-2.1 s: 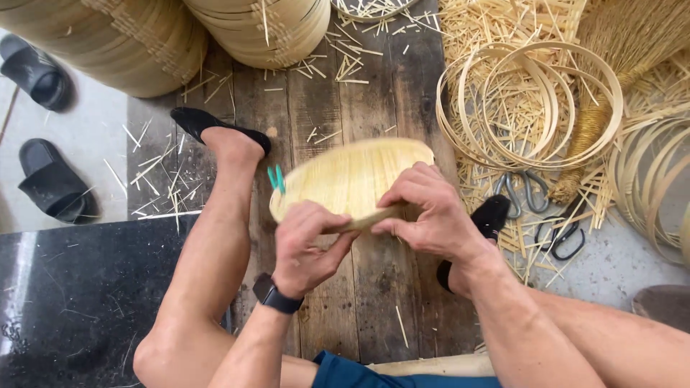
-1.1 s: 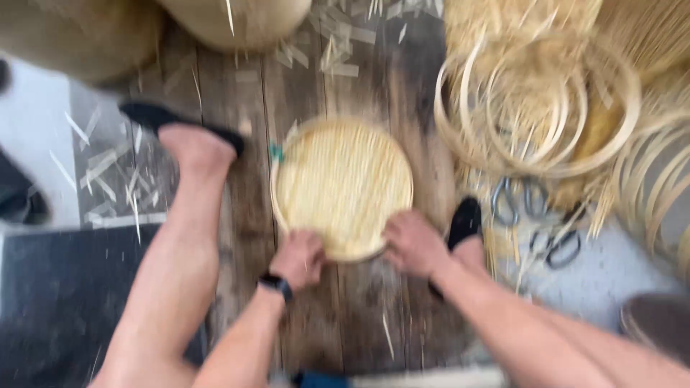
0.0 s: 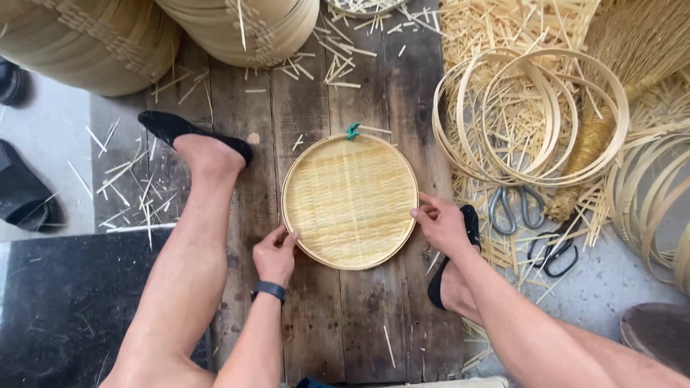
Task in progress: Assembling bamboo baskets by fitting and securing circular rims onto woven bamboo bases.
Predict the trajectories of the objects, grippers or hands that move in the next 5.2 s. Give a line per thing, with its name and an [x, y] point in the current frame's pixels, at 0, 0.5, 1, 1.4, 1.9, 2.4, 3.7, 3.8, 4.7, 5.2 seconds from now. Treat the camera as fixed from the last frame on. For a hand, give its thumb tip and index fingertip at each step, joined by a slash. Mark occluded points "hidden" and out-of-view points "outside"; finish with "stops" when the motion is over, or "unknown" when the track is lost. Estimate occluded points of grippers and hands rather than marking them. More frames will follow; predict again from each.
round woven bamboo tray with rim: [350, 202] [342, 195] [344, 190] [336, 192] [336, 194] [335, 190] [355, 209] [358, 210] [354, 210] [372, 207]
green spring clip: [353, 131] [360, 125] [359, 127] [349, 122] [363, 131] [389, 149] [418, 175] [430, 147] [364, 122] [364, 122]
left hand: [298, 234]/[284, 226] [351, 269]/[343, 245] [353, 260]/[346, 257] [345, 265]/[341, 255] [366, 253]/[356, 251] [357, 251]/[352, 243] [324, 258]/[290, 242] [332, 261]/[292, 244] [331, 158]/[333, 153] [345, 155]/[339, 150]
right hand: [412, 215]/[419, 200] [404, 222]/[416, 204] [371, 259]/[374, 253] [374, 262]/[374, 246] [388, 220]/[401, 226] [392, 219]/[402, 224] [417, 168]/[424, 175] [450, 134]/[439, 152] [382, 159]/[382, 156] [358, 143]/[374, 139]

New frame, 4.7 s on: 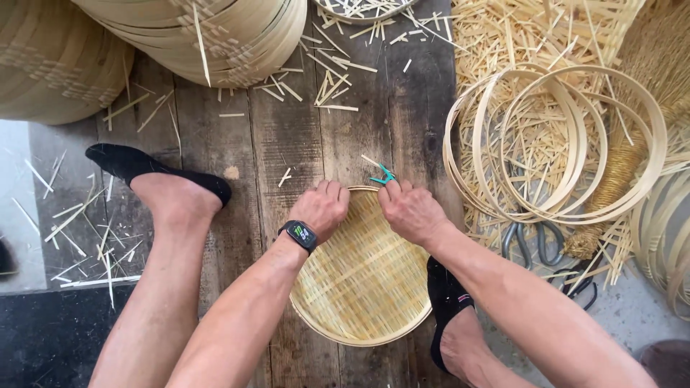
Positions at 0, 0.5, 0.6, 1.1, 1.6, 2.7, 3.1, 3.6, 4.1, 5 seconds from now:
round woven bamboo tray with rim: [362, 266] [384, 263] [384, 255] [372, 244] [391, 284] [384, 296] [373, 283] [371, 289] [365, 303] [376, 290]
left hand: [336, 204]/[337, 198] [352, 204]/[346, 198] [346, 202]/[340, 197] [343, 196]/[335, 195] [305, 211]/[294, 208] [328, 313]/[321, 300] [363, 336]/[353, 332] [366, 345]/[355, 330] [387, 349]/[369, 338] [297, 269]/[289, 261]
right hand: [395, 205]/[396, 202] [368, 195]/[387, 189] [364, 203]/[384, 193] [357, 192]/[377, 189] [431, 188]/[434, 186] [418, 301]/[428, 284] [382, 340]/[399, 327] [399, 344]/[406, 320] [410, 332]/[406, 308] [438, 256]/[440, 241]

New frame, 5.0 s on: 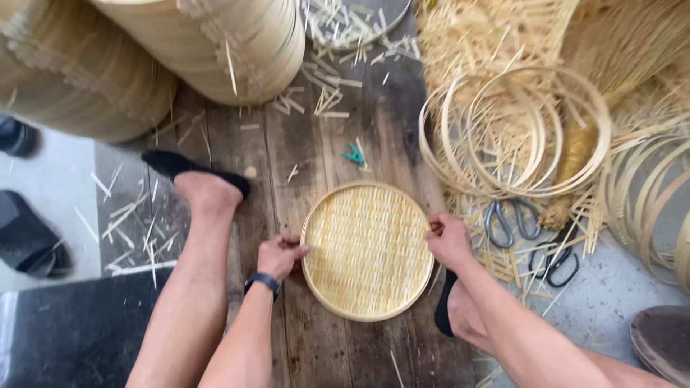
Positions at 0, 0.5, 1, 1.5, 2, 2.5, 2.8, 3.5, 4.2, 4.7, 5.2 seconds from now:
round woven bamboo tray with rim: [368, 251] [357, 289] [270, 317] outside hidden hidden hidden hidden hidden hidden hidden
green spring clip: [355, 155] [355, 155] [355, 155] [355, 155] [355, 155] [355, 155] [355, 155] [355, 155] [355, 155] [355, 155] [352, 133]
round woven bamboo base: hidden hidden hidden outside outside outside [321, 52] [359, 233] stops
bamboo rim hoop: hidden hidden hidden hidden [525, 123] [506, 133] [536, 127] [480, 145] [370, 248] [362, 242] [363, 237]
left hand: [304, 249]/[297, 243] [336, 258]/[338, 230] [204, 275]/[212, 269] outside outside outside [272, 198]/[299, 179] [353, 248]/[343, 222] [331, 185]/[335, 177] [333, 177]/[331, 164] [328, 172]/[332, 166]
right hand: [428, 231]/[429, 218] [398, 234]/[384, 201] [427, 235]/[430, 193] [430, 225]/[429, 217] [492, 173]/[502, 169] [502, 184]/[505, 181] [516, 190]/[520, 183] [443, 249]/[447, 250] [427, 205]/[428, 199] [426, 208]/[430, 202] [348, 139]/[353, 114]

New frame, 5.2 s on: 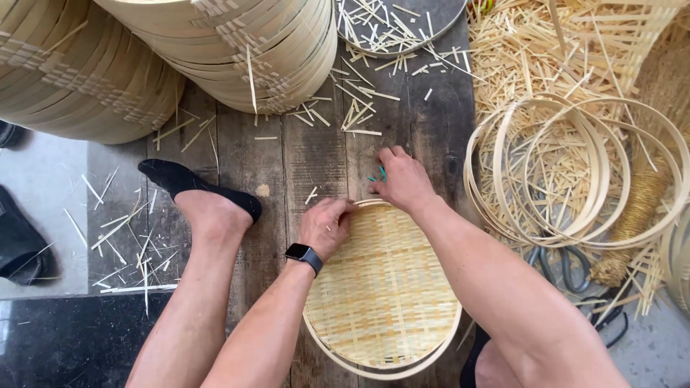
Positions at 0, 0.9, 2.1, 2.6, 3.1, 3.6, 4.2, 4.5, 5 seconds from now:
green spring clip: [378, 175] [383, 206] [391, 207] [392, 190] [381, 228] [370, 265] stops
bamboo rim hoop: [381, 290] [375, 293] [381, 295] [381, 281] [402, 355] outside [430, 369] [414, 323] [384, 273]
left hand: [347, 214]/[352, 208] [349, 214]/[352, 197] [339, 375]/[335, 358] [351, 205]/[349, 199] [390, 307]/[386, 289] outside outside [376, 236]/[372, 226] [370, 198]/[372, 187]
right hand: [371, 179]/[380, 153] [393, 241]/[400, 220] [412, 380]/[415, 371] [394, 195]/[399, 181] [429, 308]/[420, 284] outside outside [481, 245]/[480, 237] [435, 215]/[444, 219]

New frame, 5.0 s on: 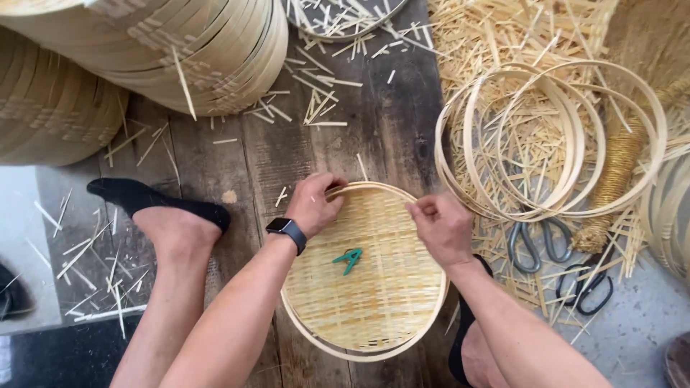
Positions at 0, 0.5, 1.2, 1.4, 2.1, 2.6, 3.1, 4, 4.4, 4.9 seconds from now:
green spring clip: [348, 260] [348, 260] [371, 180] [365, 184] [363, 199] [366, 194] [364, 202] [296, 238] [299, 237] [294, 244]
bamboo rim hoop: [364, 272] [374, 274] [378, 272] [376, 270] [365, 283] [369, 266] [369, 271] stops
left hand: [342, 196]/[343, 184] [340, 196]/[340, 192] [341, 197]/[342, 189] [341, 194]/[344, 184] [324, 363]/[322, 352] [337, 340]/[333, 331] [344, 347]/[331, 338] [345, 361]/[337, 352] [337, 349]/[336, 346] [344, 352]/[339, 343]
right hand: [409, 206]/[420, 209] [391, 211]/[407, 196] [376, 184]/[377, 173] [371, 188]/[369, 173] [408, 360]/[407, 347] [415, 348]/[412, 342] [420, 356]/[423, 324] [402, 362]/[399, 346] [397, 358]/[398, 351] [391, 361]/[401, 336]

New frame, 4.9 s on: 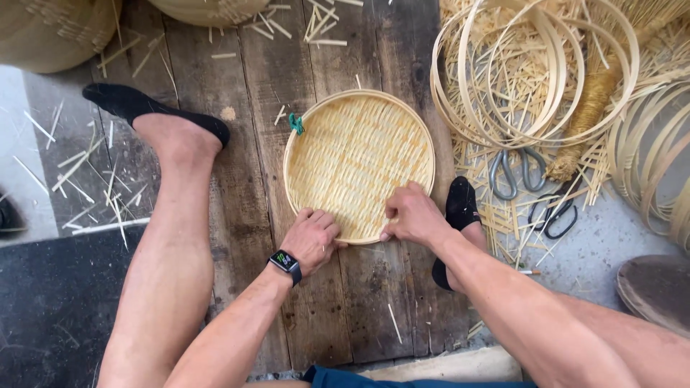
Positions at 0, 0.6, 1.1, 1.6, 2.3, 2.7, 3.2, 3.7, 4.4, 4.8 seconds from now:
green spring clip: [295, 123] [276, 113] [276, 113] [276, 113] [276, 113] [276, 113] [276, 113] [276, 113] [290, 114] [290, 115]
left hand: [340, 241]/[334, 235] [344, 243]/[325, 230] [341, 234]/[321, 223] [340, 234]/[327, 221] [341, 241]/[323, 218] [343, 237]/[329, 221] [343, 226]/[328, 211] [335, 230]/[332, 220] [330, 225]/[328, 220] [335, 224]/[329, 216]
right hand: [383, 242]/[391, 222] [371, 163]/[383, 145] [359, 87]/[376, 89] [304, 121]/[325, 100] [372, 99]/[393, 109] [291, 148]/[278, 110] [328, 173]/[336, 164] [348, 232]/[351, 228] [368, 233]/[365, 229] [362, 236]/[375, 225]

